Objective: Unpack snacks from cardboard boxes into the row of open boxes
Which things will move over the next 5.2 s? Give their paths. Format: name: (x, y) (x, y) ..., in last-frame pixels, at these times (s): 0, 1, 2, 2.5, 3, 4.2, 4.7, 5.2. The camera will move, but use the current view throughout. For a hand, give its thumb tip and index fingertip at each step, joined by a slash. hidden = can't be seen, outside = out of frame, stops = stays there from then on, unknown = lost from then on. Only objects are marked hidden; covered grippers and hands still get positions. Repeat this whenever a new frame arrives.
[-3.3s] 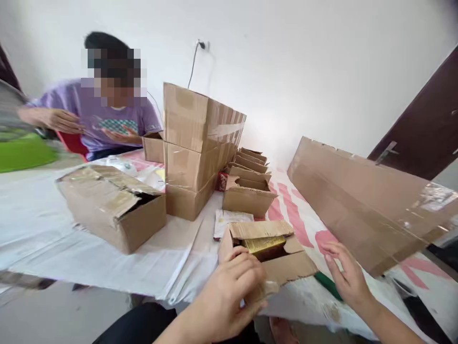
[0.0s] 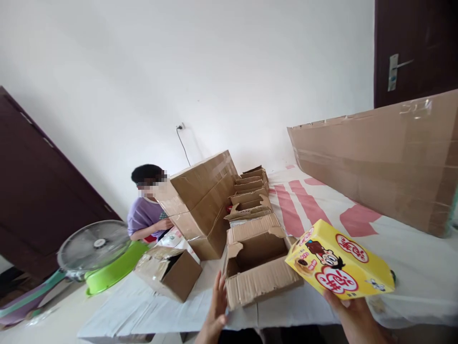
small cardboard box with torn flaps: hidden (252, 242) (249, 217) stops
yellow snack box: (339, 262) (314, 265) (249, 202) (254, 295) (255, 272) (248, 239) stops
worn taped cardboard box: (169, 272) (169, 272) (169, 272) (169, 272) (169, 272) (169, 272) (179, 273) (250, 279)
right hand: (324, 283)/(335, 259) (309, 284)/(310, 270) (264, 202)/(264, 182) (277, 310)/(273, 282) (280, 285)/(277, 265) (280, 288)/(277, 286) (280, 289)/(277, 288) (282, 271)/(279, 265)

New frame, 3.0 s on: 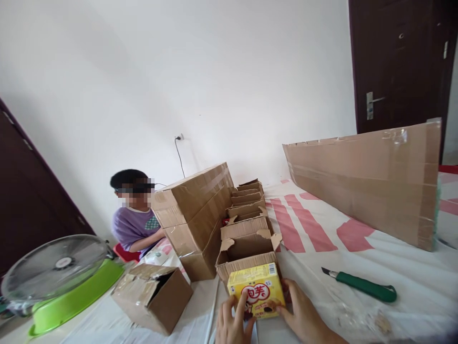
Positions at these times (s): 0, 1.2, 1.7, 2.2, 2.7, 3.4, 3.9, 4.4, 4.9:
yellow snack box: (256, 291) (248, 254) stops
worn taped cardboard box: (152, 297) (152, 297) (167, 297) (248, 301) (252, 297) (259, 301) stops
green utility knife: (361, 285) (361, 285) (361, 285) (361, 285) (361, 285) (349, 281) (282, 252) (252, 278) (313, 251)
right hand: (282, 307)/(278, 283) (283, 310)/(279, 309) (282, 311)/(279, 310) (285, 289)/(281, 283) (288, 284)/(283, 279) (356, 286)/(347, 276) (295, 251)/(283, 244) (263, 276)/(259, 280) (321, 248)/(316, 251)

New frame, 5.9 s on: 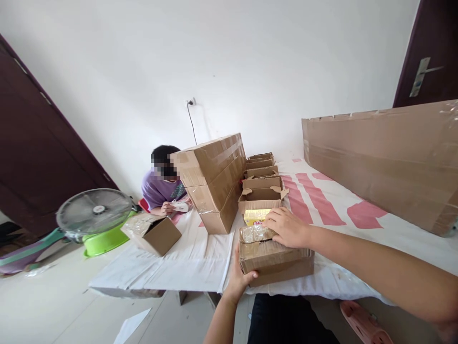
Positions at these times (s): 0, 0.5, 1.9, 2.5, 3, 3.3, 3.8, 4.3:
right hand: (273, 239)/(263, 228) (262, 238)/(262, 238) (365, 280)/(363, 285) (306, 232)/(298, 222) (291, 220)/(285, 221) (282, 220)/(282, 220) (280, 216)/(277, 213) (281, 212)/(280, 215)

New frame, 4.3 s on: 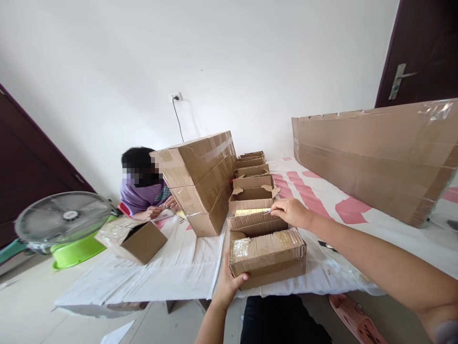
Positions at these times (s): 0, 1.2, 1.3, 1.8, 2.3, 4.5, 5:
worn taped cardboard box: (268, 253) (264, 259) (263, 259) (268, 262) (292, 264) (258, 221) (260, 220)
blue snack bag: hidden hidden hidden (270, 248) (281, 246) (269, 258) (272, 262)
left hand: (246, 274)/(234, 240) (246, 274)/(237, 242) (246, 274)/(235, 242) (248, 270)/(235, 241) (262, 249)/(272, 246) (261, 241)/(263, 244) (252, 250)/(251, 243)
right hand: (272, 212)/(272, 214) (269, 236)/(267, 237) (267, 250)/(264, 241) (290, 288)/(291, 287) (289, 285)/(283, 282) (274, 260)/(273, 247) (280, 254)/(278, 246)

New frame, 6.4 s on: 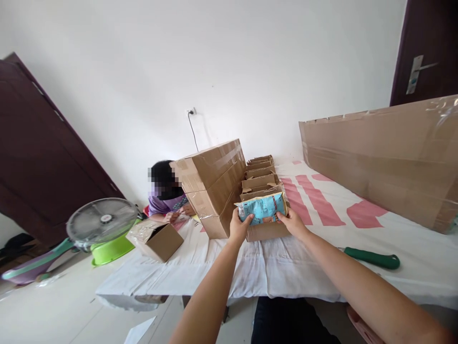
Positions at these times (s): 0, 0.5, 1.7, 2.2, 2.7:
blue snack bag: (262, 209) (270, 244) (271, 249) (270, 248) (268, 247)
small taped cardboard box: (156, 240) (156, 240) (159, 238) (163, 242) (214, 250)
left hand: (252, 214)/(244, 208) (258, 249)/(251, 236) (161, 236)/(153, 233) (148, 247)/(150, 247) (206, 260)/(208, 259)
right hand: (276, 212)/(276, 213) (285, 246)/(284, 239) (288, 249)/(292, 252) (288, 252)/(292, 254) (288, 254)/(290, 250)

